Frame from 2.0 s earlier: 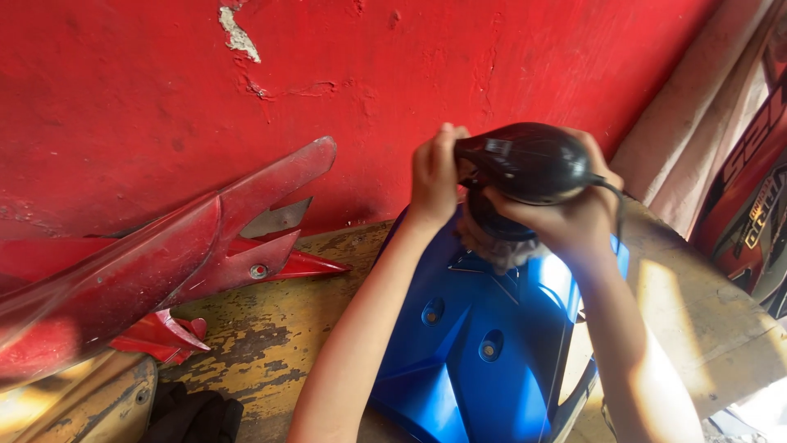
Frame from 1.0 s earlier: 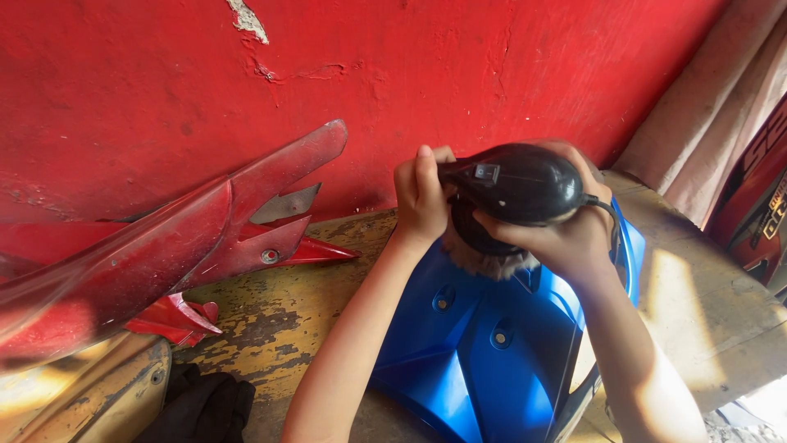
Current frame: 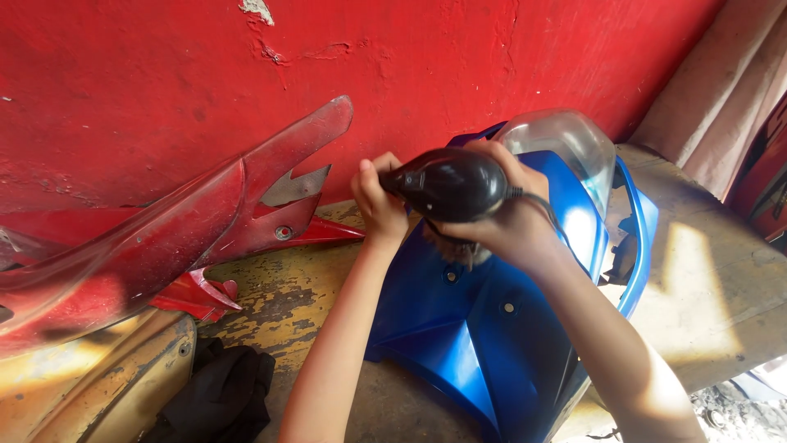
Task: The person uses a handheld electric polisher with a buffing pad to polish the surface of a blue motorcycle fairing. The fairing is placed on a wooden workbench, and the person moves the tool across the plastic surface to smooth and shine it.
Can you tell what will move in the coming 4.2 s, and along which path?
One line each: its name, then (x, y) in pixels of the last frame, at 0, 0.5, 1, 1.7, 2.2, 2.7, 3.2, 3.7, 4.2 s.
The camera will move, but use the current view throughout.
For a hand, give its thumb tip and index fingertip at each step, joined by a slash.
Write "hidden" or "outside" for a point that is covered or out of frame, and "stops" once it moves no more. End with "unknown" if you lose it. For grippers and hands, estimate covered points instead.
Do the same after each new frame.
black electric polisher with buffing pad: (450, 197) (463, 249) (467, 291) (502, 325) (523, 368) (529, 410) (549, 427) (538, 431) (540, 439)
left hand: (366, 160)/(404, 188) (375, 218)/(407, 238) (364, 265)/(399, 283) (390, 299)/(415, 314) (422, 336)/(434, 354) (439, 392)/(446, 400) (482, 419)/(474, 422) outside outside
right hand: (437, 219)/(465, 154) (447, 288)/(473, 215) (460, 316)/(475, 269) (487, 353)/(512, 301) (501, 382)/(533, 339) (522, 415)/(539, 386) (558, 442)/(560, 410) outside outside

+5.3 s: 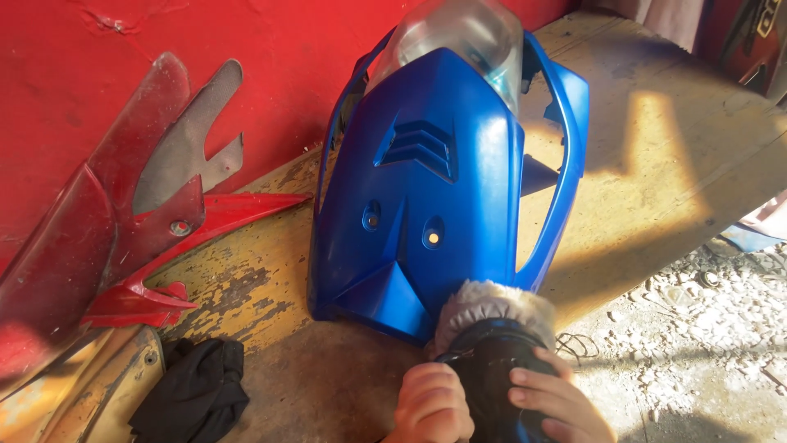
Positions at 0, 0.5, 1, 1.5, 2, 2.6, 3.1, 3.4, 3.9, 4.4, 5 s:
black electric polisher with buffing pad: (496, 365) (564, 352) (572, 343) (497, 344) (463, 338) (446, 345) (433, 364) (442, 365) (411, 370) (406, 372) (408, 361)
blue motorcycle fairing with headlight: (437, 170) (437, 170) (441, 172) (433, 191) (425, 180) stops
left hand: (485, 430)/(472, 420) (366, 372)/(352, 347) (372, 317)/(395, 295) (317, 293)/(347, 280) (314, 377)/(332, 334) (387, 433)/(402, 407) outside/(391, 434) outside/(398, 441) outside outside outside
right hand: (550, 434)/(543, 415) (623, 406)/(635, 379) (582, 384)/(612, 358) (556, 406)/(536, 390) (496, 387)/(493, 369) (483, 404)/(488, 401) (462, 429)/(449, 417) (470, 426)/(461, 420) (438, 432)/(430, 423) (432, 438)/(420, 429) (435, 435)/(420, 421)

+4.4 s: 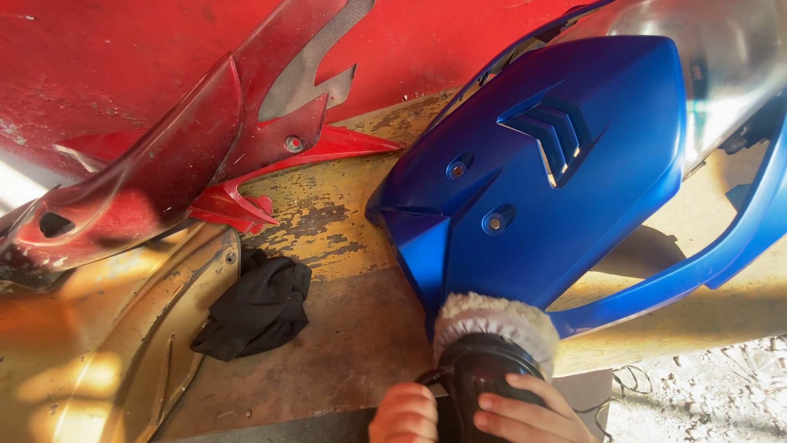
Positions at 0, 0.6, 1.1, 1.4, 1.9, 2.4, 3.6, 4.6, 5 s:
black electric polisher with buffing pad: (487, 367) (491, 357) (525, 352) (535, 360) (644, 383) outside outside outside outside
right hand: (497, 439)/(487, 426) (505, 439)/(494, 420) (533, 428)/(526, 420) (558, 438)/(549, 428) outside outside outside outside outside

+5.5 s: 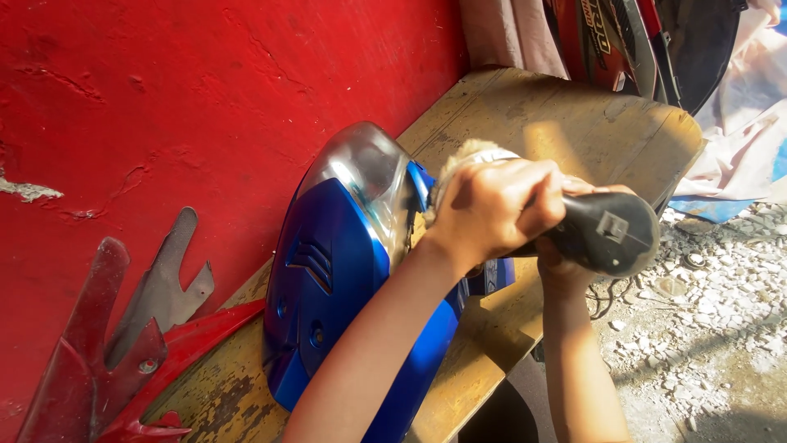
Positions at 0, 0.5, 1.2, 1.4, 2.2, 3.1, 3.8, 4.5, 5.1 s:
black electric polisher with buffing pad: (572, 221) (547, 188) (558, 204) (558, 190) (585, 230) (614, 232) (630, 253) (619, 208) (565, 201)
left hand: (559, 186)/(558, 190) (528, 134)/(520, 150) (530, 142)/(518, 162) (535, 142)/(525, 150) (618, 167)/(590, 183) (665, 183)/(627, 202) (662, 205)/(627, 225) (641, 162)/(615, 179) (561, 148)/(554, 162)
right hand: (544, 245)/(595, 201) (526, 210)/(563, 163) (527, 218)/(562, 167) (529, 208)/(562, 161) (571, 238)/(596, 205) (610, 244)/(630, 227) (615, 258)/(635, 233) (605, 221)/(637, 188) (553, 216)/(591, 173)

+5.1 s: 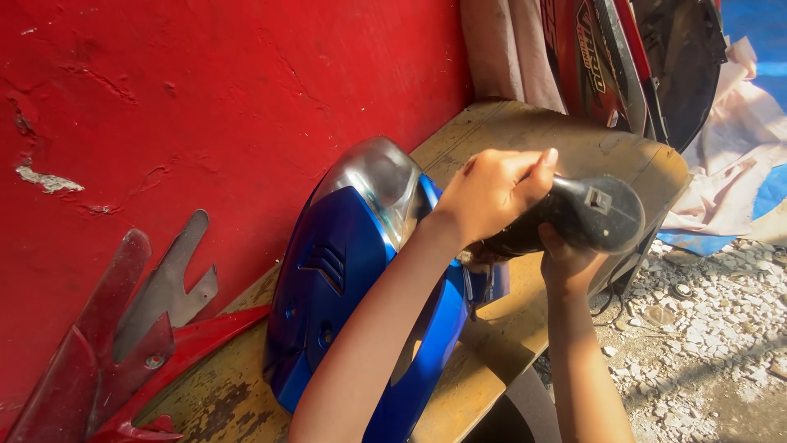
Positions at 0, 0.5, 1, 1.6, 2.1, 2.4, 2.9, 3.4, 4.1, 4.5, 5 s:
black electric polisher with buffing pad: (559, 215) (523, 189) (487, 182) (425, 193) (379, 188) (333, 177) (311, 175) (328, 168) (312, 194) (304, 209) (296, 237)
left hand: (557, 163)/(550, 178) (497, 134)/(484, 157) (433, 123)/(446, 147) (336, 134)/(370, 159) (289, 138)/(329, 170) (250, 135)/(301, 162) (238, 139)/(287, 164) (249, 136)/(296, 145) (225, 162)/(282, 178) (214, 183)/(275, 196) (199, 213)/(268, 216)
right hand: (548, 231)/(583, 195) (508, 202)/(543, 164) (482, 193)/(527, 153) (416, 204)/(447, 157) (370, 201)/(403, 140) (326, 196)/(353, 132) (298, 196)/(315, 129) (314, 188)/(329, 134) (302, 215)/(315, 150) (296, 232)/(309, 160) (294, 253)/(305, 189)

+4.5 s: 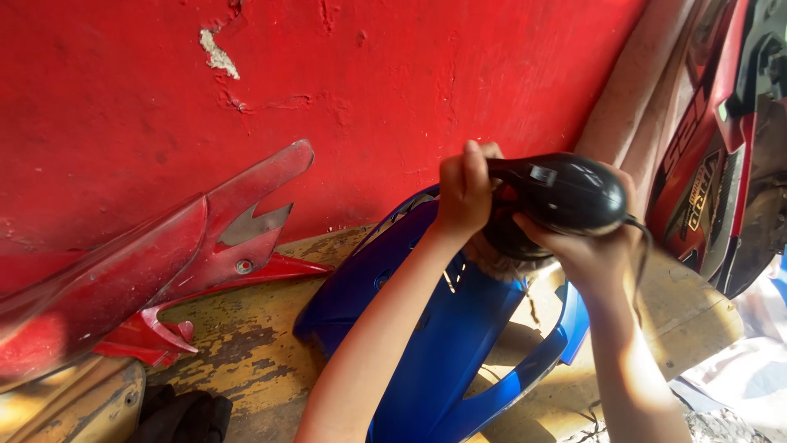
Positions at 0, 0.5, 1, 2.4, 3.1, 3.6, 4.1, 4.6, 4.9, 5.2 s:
black electric polisher with buffing pad: (546, 207) (532, 227) (540, 243) (505, 224) (512, 280) (499, 290) (502, 298) (505, 321) (479, 307) (490, 327)
left hand: (476, 142)/(498, 180) (458, 161)/(487, 194) (461, 177)/(486, 208) (435, 190)/(453, 222) (424, 227)/(451, 260) (415, 228)/(443, 260) (417, 236)/(441, 267) (422, 262)/(446, 291) (401, 256)/(428, 283) (404, 272)/(433, 299)
right hand: (523, 222)/(584, 169) (510, 239)/(570, 191) (512, 255)/(573, 204) (489, 249)/(522, 195) (488, 310)/(532, 244) (475, 312)/(522, 244) (476, 321)/(525, 253) (481, 350)/(530, 279) (459, 335)/(506, 272) (469, 348)/(515, 280)

